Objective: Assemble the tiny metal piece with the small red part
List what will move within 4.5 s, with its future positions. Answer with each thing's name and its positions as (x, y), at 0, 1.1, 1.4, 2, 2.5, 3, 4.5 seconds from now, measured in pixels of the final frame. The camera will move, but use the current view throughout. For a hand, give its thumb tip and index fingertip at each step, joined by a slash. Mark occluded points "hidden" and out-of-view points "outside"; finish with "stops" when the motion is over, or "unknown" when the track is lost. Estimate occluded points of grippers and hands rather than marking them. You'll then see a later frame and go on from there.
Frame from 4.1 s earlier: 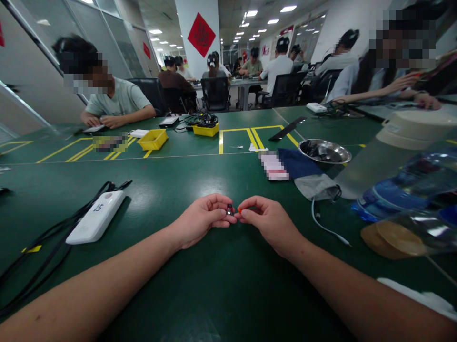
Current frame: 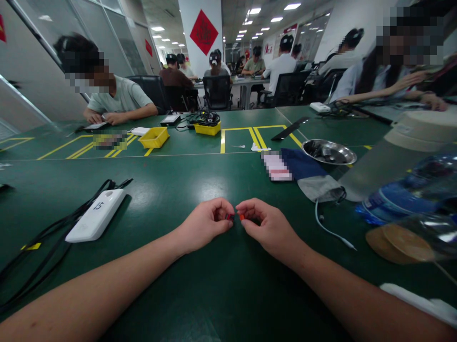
left hand: (233, 225)/(234, 218) (233, 220)/(228, 211) (233, 213)/(232, 207) (235, 221)/(233, 211) (235, 217)/(232, 212) (237, 221)/(234, 213) (233, 224)/(233, 214)

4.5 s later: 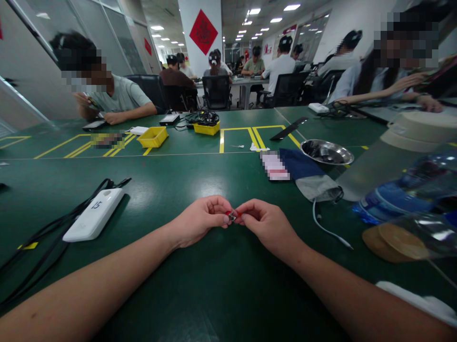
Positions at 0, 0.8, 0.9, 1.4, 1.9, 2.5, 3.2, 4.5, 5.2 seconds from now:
tiny metal piece: (232, 218) (232, 220) (233, 222) (232, 226) (232, 232) (238, 217) (213, 208) hidden hidden
small red part: (238, 216) (236, 219) (236, 220) (233, 229) hidden hidden hidden hidden (238, 223)
left hand: (232, 223)/(232, 213) (233, 222)/(233, 217) (233, 223)/(234, 219) (233, 228)/(241, 210) (233, 234)/(243, 218) (233, 214)/(241, 211) (219, 200)/(224, 199) (141, 165)/(150, 171) (230, 214)/(240, 209)
right hand: (242, 217)/(236, 213) (235, 223)/(238, 222) (234, 227)/(238, 223) (231, 236)/(224, 227) (232, 242)/(227, 241) (236, 229)/(234, 215) (237, 228)/(230, 204) (237, 232)/(229, 234) (244, 220)/(235, 220)

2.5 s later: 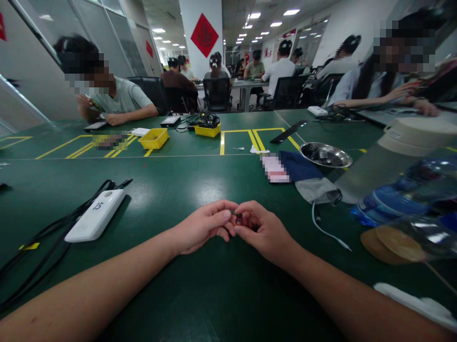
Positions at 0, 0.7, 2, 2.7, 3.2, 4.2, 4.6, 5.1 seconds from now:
tiny metal piece: (239, 219) (214, 209) hidden hidden (228, 223) (229, 216) stops
small red part: hidden hidden hidden (238, 225) (239, 222) (240, 216) stops
left hand: (234, 216)/(242, 213) (220, 201)/(225, 200) (143, 166)/(152, 173) (231, 215)/(241, 211) (227, 230)/(235, 224) (232, 223)/(237, 218) (232, 222)/(234, 210) (233, 215)/(234, 208)
right hand: (237, 230)/(234, 217) (238, 229)/(230, 206) (237, 234)/(230, 236) (245, 222)/(235, 221) (244, 230)/(240, 227) (242, 220)/(235, 217) (241, 216)/(234, 216) (242, 213)/(237, 212)

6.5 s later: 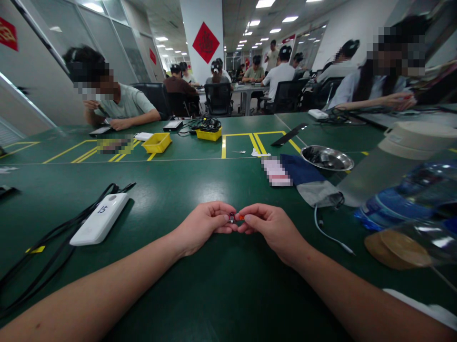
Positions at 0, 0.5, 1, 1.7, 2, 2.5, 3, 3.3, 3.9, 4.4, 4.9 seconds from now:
left hand: (234, 218)/(235, 214) (233, 218)/(235, 213) (233, 219)/(236, 216) (232, 219)/(236, 216) (231, 219)/(235, 216) (231, 215)/(236, 209) (228, 214)/(236, 208) (228, 210)/(238, 208) (235, 224)/(240, 212) (229, 210)/(239, 209) (232, 218)/(239, 210)
right hand: (244, 217)/(239, 216) (244, 216)/(239, 215) (244, 217)/(239, 216) (244, 218)/(241, 211) (244, 217)/(241, 212) (244, 216)/(243, 214) (245, 216)/(241, 214) (245, 214)/(242, 213) (244, 219)/(242, 216) (251, 204)/(243, 214) (245, 216)/(241, 214)

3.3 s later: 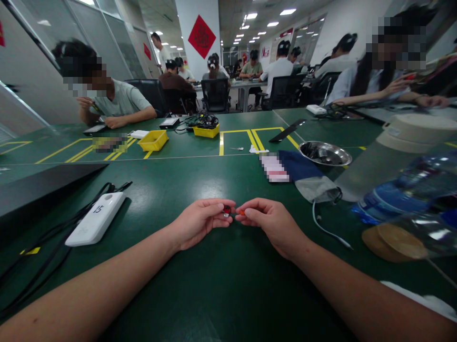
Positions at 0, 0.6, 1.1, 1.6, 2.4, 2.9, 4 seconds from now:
left hand: (226, 208)/(235, 205) (233, 221)/(238, 209) (226, 208)/(237, 206) (230, 215)/(237, 207) (227, 214)/(236, 207) (231, 217)/(237, 208) (223, 199)/(237, 206)
right hand: (243, 211)/(240, 210) (242, 216)/(240, 213) (249, 201)/(241, 211) (242, 213)/(239, 211) (246, 207)/(240, 210) (241, 217)/(240, 214) (245, 209)/(240, 211)

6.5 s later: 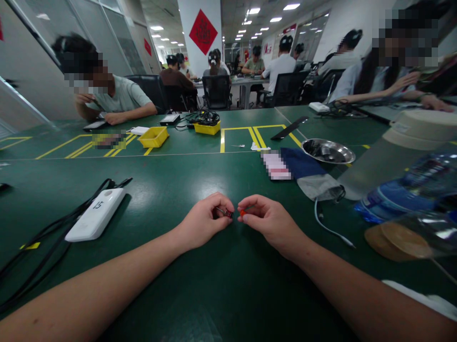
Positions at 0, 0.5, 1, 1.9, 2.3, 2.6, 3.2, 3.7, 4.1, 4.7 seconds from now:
right hand: (242, 217)/(239, 207) (245, 208)/(241, 206) (245, 208)/(242, 208) (245, 211)/(243, 206) (246, 211)/(242, 208) (245, 212)/(241, 209) (245, 214)/(242, 209) (247, 208)/(244, 206) (245, 212)/(242, 206) (243, 216)/(242, 209)

